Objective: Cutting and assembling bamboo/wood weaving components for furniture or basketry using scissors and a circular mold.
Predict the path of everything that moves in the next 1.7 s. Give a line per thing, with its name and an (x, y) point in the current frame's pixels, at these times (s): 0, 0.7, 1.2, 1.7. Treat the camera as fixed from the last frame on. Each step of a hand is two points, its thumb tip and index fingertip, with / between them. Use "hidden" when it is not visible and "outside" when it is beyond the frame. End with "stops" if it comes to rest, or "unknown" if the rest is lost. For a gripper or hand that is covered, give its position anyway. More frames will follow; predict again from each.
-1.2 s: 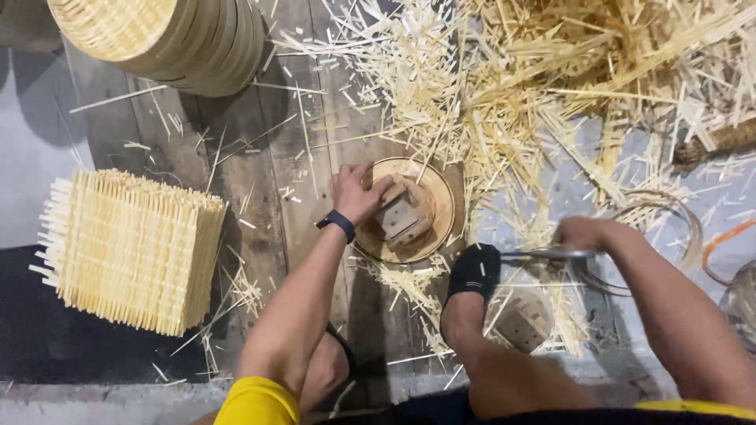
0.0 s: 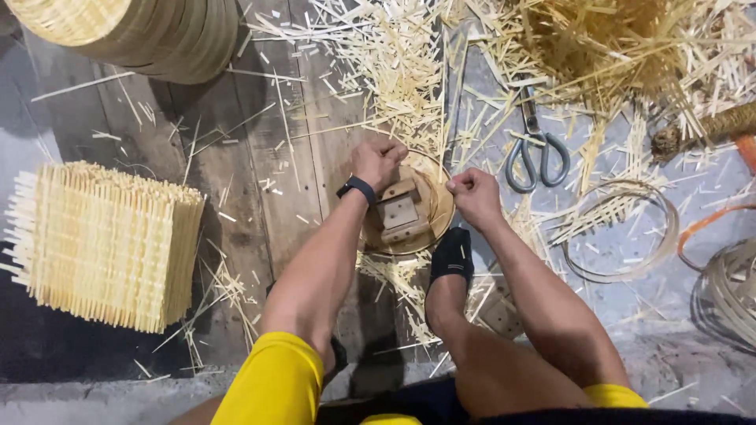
circular wooden mold with block handle: (400, 209) (399, 204) (396, 190) (388, 209)
left hand: (403, 151)/(400, 149) (351, 199)/(343, 197) (378, 225)/(385, 220) (371, 237)/(372, 227)
right hand: (449, 185)/(454, 187) (452, 207)/(455, 210) (440, 217)/(437, 220) (388, 229)/(374, 166)

